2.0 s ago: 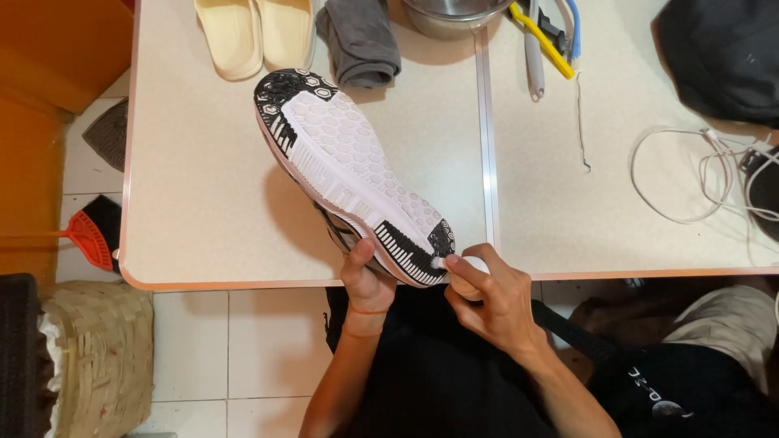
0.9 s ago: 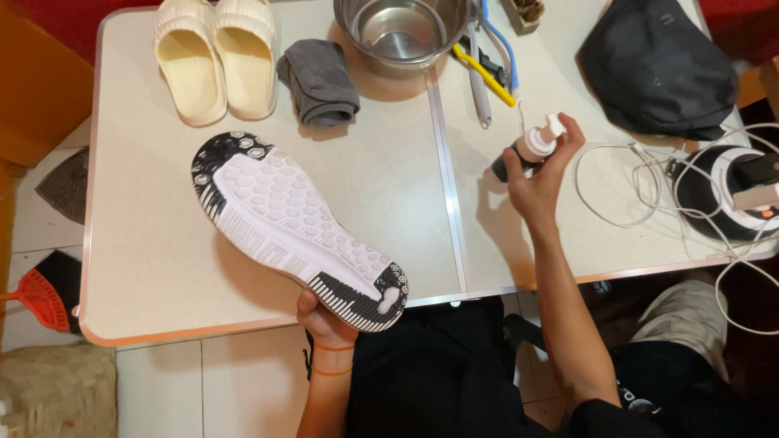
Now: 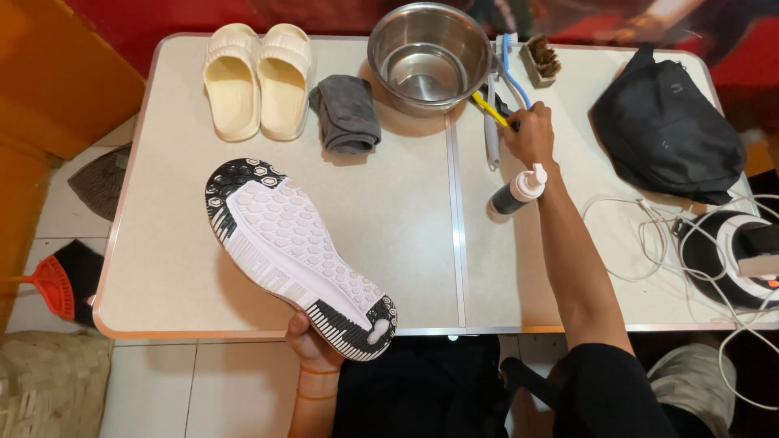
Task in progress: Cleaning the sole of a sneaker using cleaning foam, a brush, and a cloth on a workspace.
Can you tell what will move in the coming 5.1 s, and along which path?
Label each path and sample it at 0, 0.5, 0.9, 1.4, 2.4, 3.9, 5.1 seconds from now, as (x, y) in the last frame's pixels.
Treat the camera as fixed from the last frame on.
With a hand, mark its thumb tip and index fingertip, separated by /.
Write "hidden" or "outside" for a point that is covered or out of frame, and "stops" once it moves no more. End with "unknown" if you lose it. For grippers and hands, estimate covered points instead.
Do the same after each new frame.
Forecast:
black and white sneaker: (296, 255) (308, 233) (323, 230) (327, 222) (331, 219) (321, 218) (328, 218)
yellow brush: (494, 112) (522, 246) (454, 300) (472, 284) (453, 314) (490, 241) (487, 271)
left hand: (304, 316)/(345, 287) (313, 288)/(332, 243) (341, 289)/(336, 246) (349, 286)/(340, 236) (352, 286)/(347, 238) (344, 282)/(340, 236) (341, 278)/(348, 235)
right hand: (502, 126)/(508, 123) (542, 254)/(534, 261) (466, 301)/(451, 297) (475, 284)/(465, 284) (423, 312)/(449, 323) (465, 222)/(480, 255) (460, 244)/(481, 282)

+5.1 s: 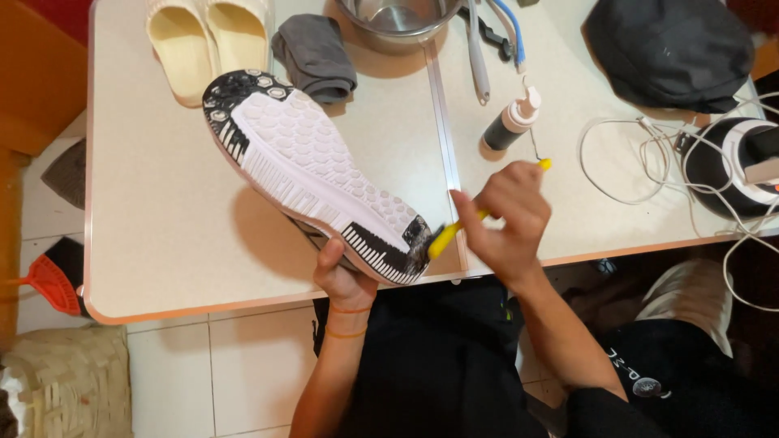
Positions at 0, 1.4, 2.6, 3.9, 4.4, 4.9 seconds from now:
black and white sneaker: (313, 178) (314, 185) (263, 219) (284, 180) (293, 183) (315, 181)
yellow brush: (486, 211) (474, 209) (427, 3) (428, 213) (436, 220) (454, 201)
left hand: (334, 239)/(336, 194) (331, 236)/(332, 185) (285, 268)/(290, 227) (297, 226)/(301, 186) (299, 225)/(304, 183) (316, 225)/(321, 183)
right hand: (454, 185)/(480, 224) (430, 200)/(463, 224) (425, 10)/outside (432, 216)/(408, 213) (428, 223)/(420, 229) (449, 218)/(426, 228)

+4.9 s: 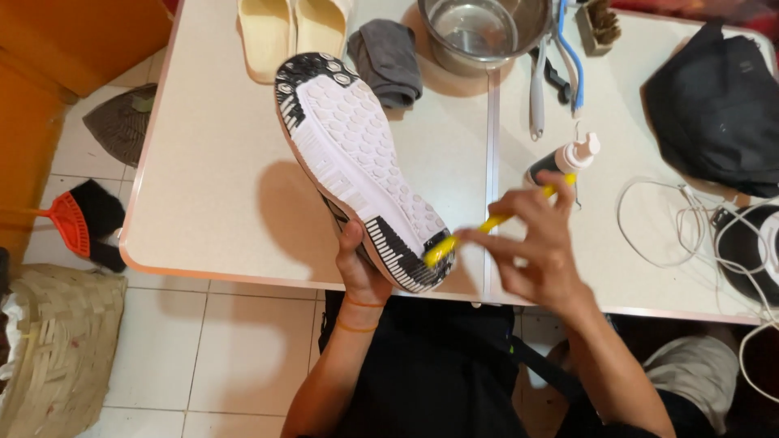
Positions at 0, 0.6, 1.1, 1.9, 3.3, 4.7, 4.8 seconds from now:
black and white sneaker: (359, 174) (378, 179) (382, 183) (376, 177) (383, 176) stops
yellow brush: (497, 220) (488, 225) (501, 218) (519, 227) (494, 256) (504, 220) (506, 223)
left hand: (352, 216)/(363, 177) (371, 228)/(392, 188) (374, 228)/(393, 191) (369, 210)/(379, 181) (379, 216)/(381, 180) (382, 212)/(383, 178) (380, 211)/(388, 180)
right hand: (487, 235)/(463, 240) (480, 246)/(454, 252) (487, 234)/(465, 234) (500, 235)/(483, 232) (466, 277)/(457, 278) (478, 241)/(472, 242) (472, 248)/(463, 247)

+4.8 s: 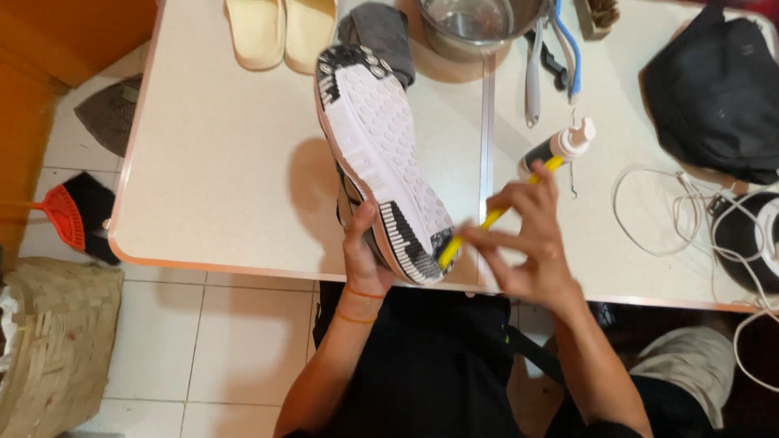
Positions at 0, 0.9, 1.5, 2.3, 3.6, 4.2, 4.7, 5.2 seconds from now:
black and white sneaker: (381, 167) (342, 164) (347, 163) (258, 168) (272, 123) (171, 137) (114, 181) (205, 162)
yellow brush: (499, 212) (444, 190) (449, 182) (414, 59) (451, 289) (413, 204) (411, 247) (407, 122)
gray cloth: (380, 40) (380, 40) (380, 40) (377, 54) (387, 218) (401, 210) (383, 247) (405, 114)
left hand: (372, 200)/(381, 169) (352, 194)/(361, 160) (339, 186)/(353, 156) (253, 202)/(268, 175) (286, 175)/(229, 134) (202, 188)/(204, 145) (126, 237)/(131, 186) (220, 219)/(229, 178)
right hand: (465, 237)/(455, 236) (431, 221)/(420, 228) (429, 214)/(423, 217) (390, 65)/(404, 71) (396, 270)/(420, 263) (419, 208)/(413, 180) (406, 253)/(413, 240) (379, 165)/(410, 113)

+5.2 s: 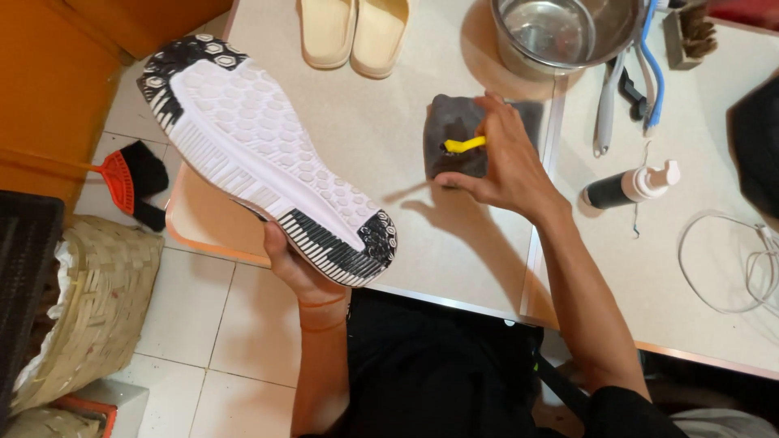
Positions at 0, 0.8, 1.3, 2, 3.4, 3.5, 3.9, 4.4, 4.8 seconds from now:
black and white sneaker: (265, 161) (342, 162) (416, 187) (461, 208) (394, 195) (391, 193) (423, 210) (457, 218) (454, 220)
foam cleaner pump bottle: (629, 186) (629, 186) (652, 237) (555, 292) (650, 200) (660, 217) stops
yellow brush: (472, 144) (527, 158) (527, 158) (527, 158) (527, 158) (527, 158) (519, 143) (533, 248) (568, 217)
gray cloth: (475, 137) (509, 171) stops
left hand: (273, 220)/(284, 177) (331, 225)/(352, 177) (390, 238)/(420, 199) (446, 236)/(479, 198) (364, 220)/(404, 195) (361, 217)/(400, 193) (390, 219)/(422, 213) (421, 232)/(451, 227) (418, 246)/(455, 227)
right hand: (434, 182)/(475, 133) (601, 174)/(692, 176) (614, 221)/(717, 190) (524, 275)/(513, 265) (608, 175)/(690, 160) (613, 157)/(734, 158) (511, 145)/(520, 141) (499, 263)/(503, 265) (522, 219)/(527, 217)

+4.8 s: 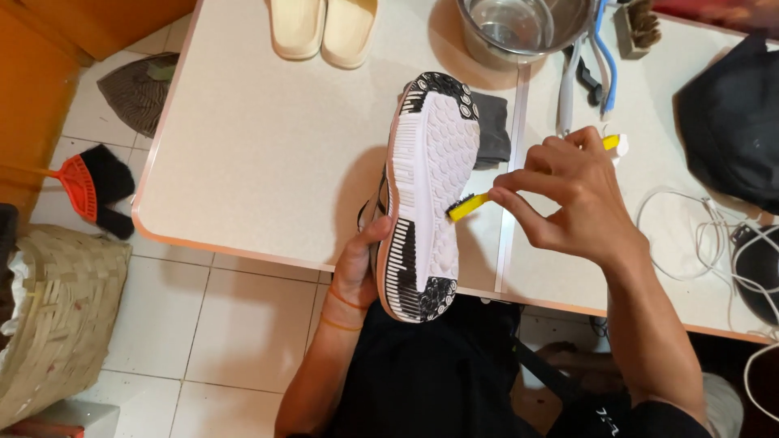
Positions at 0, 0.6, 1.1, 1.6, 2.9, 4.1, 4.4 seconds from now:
black and white sneaker: (426, 197) (445, 206) (447, 204) (443, 205) (457, 209) stops
yellow brush: (529, 180) (517, 226) (508, 220) (517, 220) (511, 234) (518, 229) (510, 250)
left hand: (392, 223)/(427, 205) (411, 228)/(443, 217) (415, 228)/(444, 212) (408, 230)/(435, 208) (427, 235)/(449, 177) (410, 240)/(434, 207) (416, 240)/(441, 199)
right hand: (489, 190)/(494, 188) (481, 267)/(489, 259) (464, 255)/(483, 256) (470, 257)/(489, 253) (466, 265)/(493, 261) (462, 266)/(490, 266) (467, 291)/(490, 279)

